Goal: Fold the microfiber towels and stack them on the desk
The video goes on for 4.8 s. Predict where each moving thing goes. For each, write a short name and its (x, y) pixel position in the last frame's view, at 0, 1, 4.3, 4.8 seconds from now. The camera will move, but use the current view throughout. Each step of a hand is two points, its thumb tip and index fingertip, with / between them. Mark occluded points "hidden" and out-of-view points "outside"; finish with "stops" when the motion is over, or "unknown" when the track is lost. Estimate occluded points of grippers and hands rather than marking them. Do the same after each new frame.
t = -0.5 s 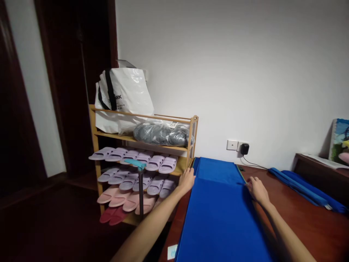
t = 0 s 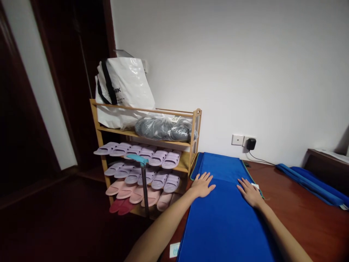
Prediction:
royal blue microfiber towel: (226, 222) outside (254, 246) (235, 218)
stack of blue towels with green trim: (221, 167) (225, 205) (178, 232) (178, 232)
left hand: (215, 185)/(213, 176) (211, 246)/(211, 220) (206, 150)/(201, 151) (207, 150)/(205, 151)
right hand: (238, 187)/(238, 180) (259, 250)/(255, 228) (309, 172)/(308, 174) (266, 160)/(267, 165)

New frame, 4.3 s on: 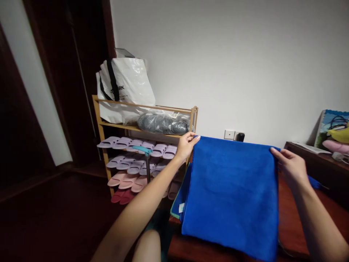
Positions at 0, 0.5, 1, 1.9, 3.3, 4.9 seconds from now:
royal blue microfiber towel: (233, 195) (224, 190) (219, 200) (221, 194) (217, 165) (218, 162)
stack of blue towels with green trim: (179, 205) (179, 205) (179, 205) (179, 205) (195, 159) (193, 157)
left hand: (203, 136)/(198, 138) (203, 140)/(201, 142) (212, 168)/(209, 163) (213, 204)/(214, 186) (208, 173)/(209, 166) unknown
right hand: (271, 149)/(273, 152) (248, 147)/(250, 152) (224, 171)/(226, 166) (227, 205)/(227, 186) (226, 173)/(227, 167) unknown

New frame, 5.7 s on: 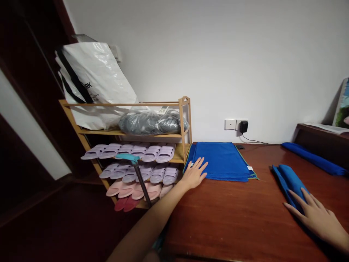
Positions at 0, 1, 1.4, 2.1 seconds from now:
stained lighter blue microfiber towel: hidden (291, 227) (256, 219) (250, 253)
left hand: (207, 174)/(208, 164) (224, 213)/(222, 193) (230, 234)/(233, 207) outside/(228, 243)

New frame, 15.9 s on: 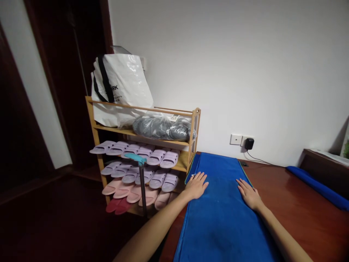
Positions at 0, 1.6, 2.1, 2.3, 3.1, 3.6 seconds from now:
stained lighter blue microfiber towel: (226, 222) outside (276, 252) (268, 233) (226, 218) (229, 229)
left hand: (208, 182)/(207, 175) (181, 222)/(173, 219) (192, 145)/(183, 144) (199, 136)/(190, 135) (208, 162)/(206, 162) (220, 180)/(216, 173)

